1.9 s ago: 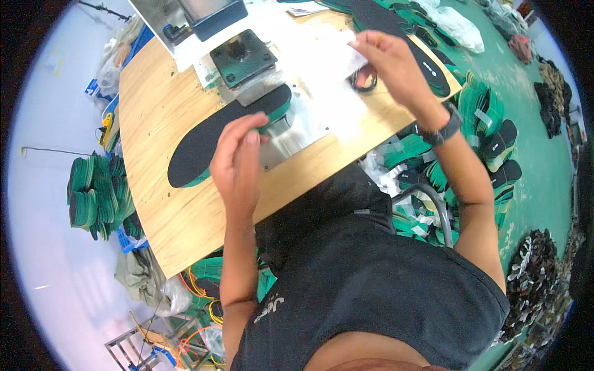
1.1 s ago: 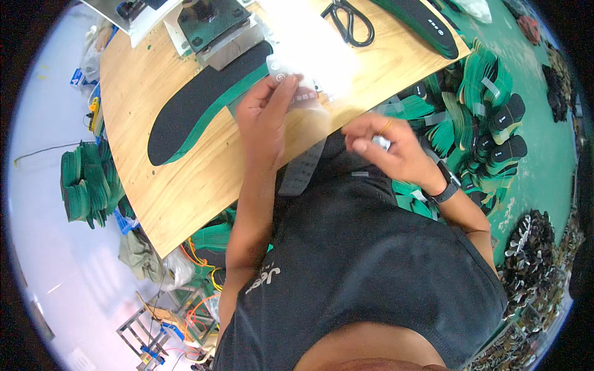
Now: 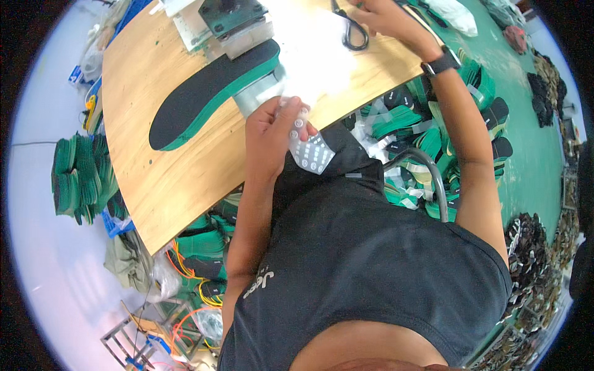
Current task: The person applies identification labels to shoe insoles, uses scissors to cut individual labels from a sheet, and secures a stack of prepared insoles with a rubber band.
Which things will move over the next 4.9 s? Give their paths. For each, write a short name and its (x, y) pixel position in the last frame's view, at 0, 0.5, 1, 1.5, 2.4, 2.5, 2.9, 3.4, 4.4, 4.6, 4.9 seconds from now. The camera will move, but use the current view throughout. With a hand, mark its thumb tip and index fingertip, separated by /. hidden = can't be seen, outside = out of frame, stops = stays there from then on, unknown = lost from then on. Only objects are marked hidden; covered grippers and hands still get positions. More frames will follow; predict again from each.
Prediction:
translucent label strip: (302, 130) (303, 128) (284, 133) (280, 132) (297, 151) (293, 157) (349, 146) (292, 112) (293, 109) (289, 99) (294, 100)
black scissors: (351, 26) (352, 26) (384, 88) (360, 145) (354, 156) (365, 158) (383, 48) (360, 20) stops
left hand: (297, 100)/(307, 110) (298, 106)/(307, 106) (276, 111)/(283, 109) (274, 113)/(282, 115) (302, 136)/(303, 141) (297, 137)/(299, 140) (348, 146)/(353, 145) (270, 109)/(292, 91) (219, 83)/(202, 68) (234, 78)/(212, 50) (238, 86)/(220, 59)
right hand: (353, 10)/(360, 9) (358, 18)/(366, 18) (363, 113)/(354, 59) (362, 175)/(339, 141) (351, 184)/(346, 158) (361, 184)/(358, 157) (373, 36)/(381, 30) (303, 110)/(295, 112) (297, 97)/(292, 108) (289, 77)/(288, 93) (295, 76)/(291, 88)

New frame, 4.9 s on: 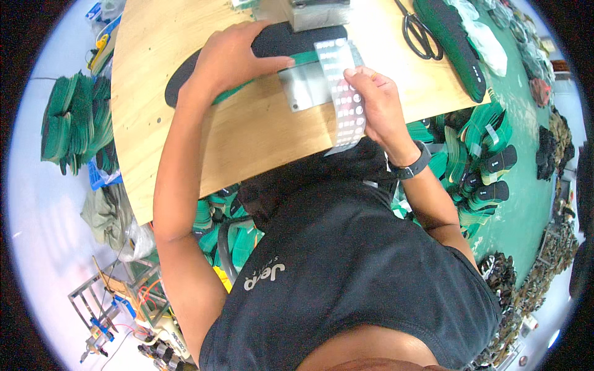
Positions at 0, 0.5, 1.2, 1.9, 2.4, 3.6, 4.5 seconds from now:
translucent label strip: (343, 96) (341, 85) (332, 85) (332, 89) (354, 83) (331, 96) (334, 88)
left hand: (281, 61)/(268, 25) (276, 63)/(265, 27) (276, 66)/(263, 25) (276, 61)/(267, 24) (254, 49)/(258, 36) (275, 55)/(268, 26) (222, 32)/(227, 30)
right hand: (351, 71)/(343, 82) (344, 48)/(336, 63) (338, 51)/(328, 69) (335, 51)/(326, 69) (367, 62)/(357, 77) (336, 49)/(329, 68) (344, 52)/(338, 70)

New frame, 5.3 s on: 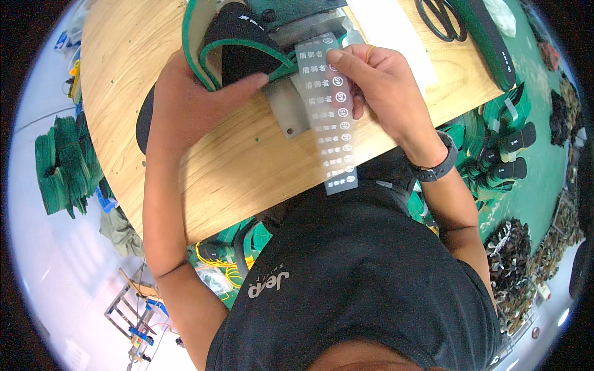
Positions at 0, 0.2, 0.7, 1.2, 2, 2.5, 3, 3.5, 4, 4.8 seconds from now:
translucent label strip: (329, 109) (328, 108) (381, 105) (338, 98) (325, 108) (327, 106) (358, 83) (347, 86) (335, 95) (327, 102)
stack of black and green insoles: (237, 63) (239, 59) (226, 59) (214, 70) (230, 64) (235, 60) (215, 66) (208, 75) (207, 78) (230, 66)
left hand: (257, 70)/(238, 44) (263, 79)/(244, 44) (226, 64)/(214, 45) (173, 58)/(174, 47) (235, 69)/(223, 53) (261, 76)/(238, 35) (203, 58)/(200, 45) (173, 61)/(170, 50) (175, 59)/(175, 54) (253, 83)/(231, 50)
right hand: (331, 51)/(340, 83) (338, 51)/(342, 80) (408, 51)/(391, 56) (342, 59)/(343, 80) (336, 51)/(338, 85) (330, 58)/(339, 86) (383, 42)/(368, 55) (365, 45)/(353, 59) (331, 55)/(336, 78) (333, 58)/(341, 86)

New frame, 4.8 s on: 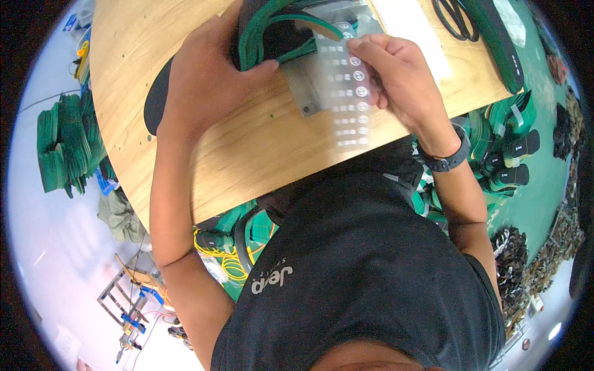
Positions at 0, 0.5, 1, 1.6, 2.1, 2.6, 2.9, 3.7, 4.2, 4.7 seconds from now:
translucent label strip: (344, 85) (363, 68) (342, 77) (335, 83) (336, 78) (339, 69) (341, 69) (338, 69) (344, 70) (338, 82)
stack of black and green insoles: (249, 45) (221, 55) (217, 58) (250, 46) (248, 39) (210, 57) (210, 57) (211, 57) (215, 57) (241, 48)
left hand: (270, 62)/(251, 29) (199, 38)/(195, 31) (186, 38)/(181, 29) (262, 63)/(240, 31) (260, 61)/(244, 16) (185, 39)/(181, 31) (187, 40)/(183, 34) (188, 41)/(184, 33) (185, 42)/(179, 29) (254, 62)/(233, 31)
right hand: (353, 43)/(359, 71) (383, 32)/(377, 52) (352, 45)/(356, 71) (348, 46)/(356, 79) (354, 52)/(355, 76) (351, 43)/(356, 68) (348, 47)/(355, 72) (347, 43)/(351, 69) (348, 46)/(355, 71) (346, 48)/(357, 75)

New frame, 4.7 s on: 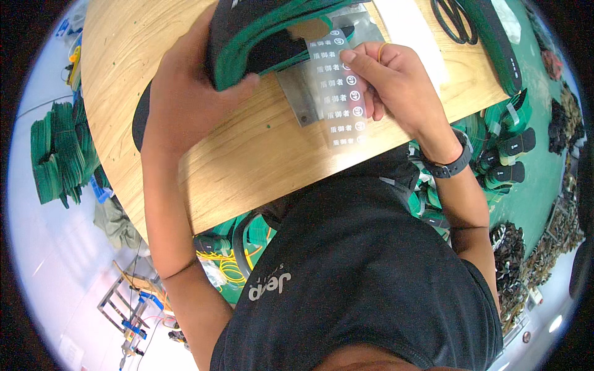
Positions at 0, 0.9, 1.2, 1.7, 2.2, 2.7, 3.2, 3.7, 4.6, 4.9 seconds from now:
translucent label strip: (337, 88) (340, 72) (348, 72) (335, 70) (337, 79) (338, 80) (382, 71) (377, 65) (417, 46) (337, 60)
stack of black and green insoles: (237, 54) (207, 57) (204, 64) (203, 63) (207, 67) (236, 51) (226, 56) (196, 67) stops
left hand: (250, 68)/(228, 35) (189, 51)/(181, 37) (180, 50)/(176, 41) (180, 51)/(171, 38) (180, 52)/(172, 41) (255, 74)/(236, 24) (232, 64)/(210, 40) (171, 54)/(164, 52) (174, 58)/(164, 51) (170, 57)/(159, 50)
right hand: (345, 54)/(356, 81) (352, 45)/(360, 68) (354, 55)/(367, 80) (341, 48)/(358, 74) (340, 49)/(356, 77) (348, 54)/(357, 79) (389, 45)/(385, 69) (385, 46)/(384, 67) (409, 17)/(397, 30) (345, 43)/(356, 70)

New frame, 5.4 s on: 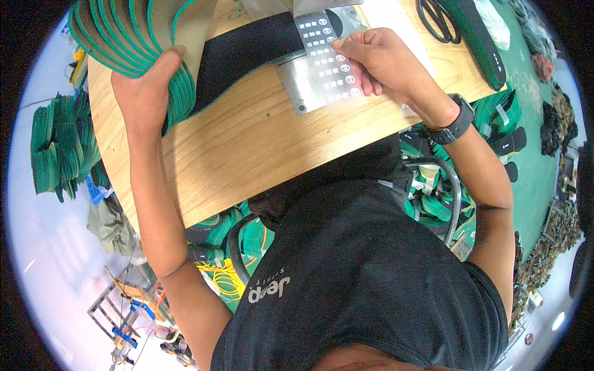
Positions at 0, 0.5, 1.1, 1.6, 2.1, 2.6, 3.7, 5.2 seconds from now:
translucent label strip: (329, 58) (333, 58) (333, 64) (329, 63) (332, 71) (362, 45) (330, 69) (336, 60)
stack of black and green insoles: (202, 61) (202, 60) (204, 61) (209, 55) (207, 58) (235, 47) (192, 65) (198, 65)
right hand: (333, 40)/(349, 68) (337, 42)/(353, 68) (334, 43)/(350, 70) (338, 38)/(353, 73) (338, 55)/(350, 79) (359, 11)/(369, 37) (333, 50)/(349, 75) (339, 42)/(356, 70)

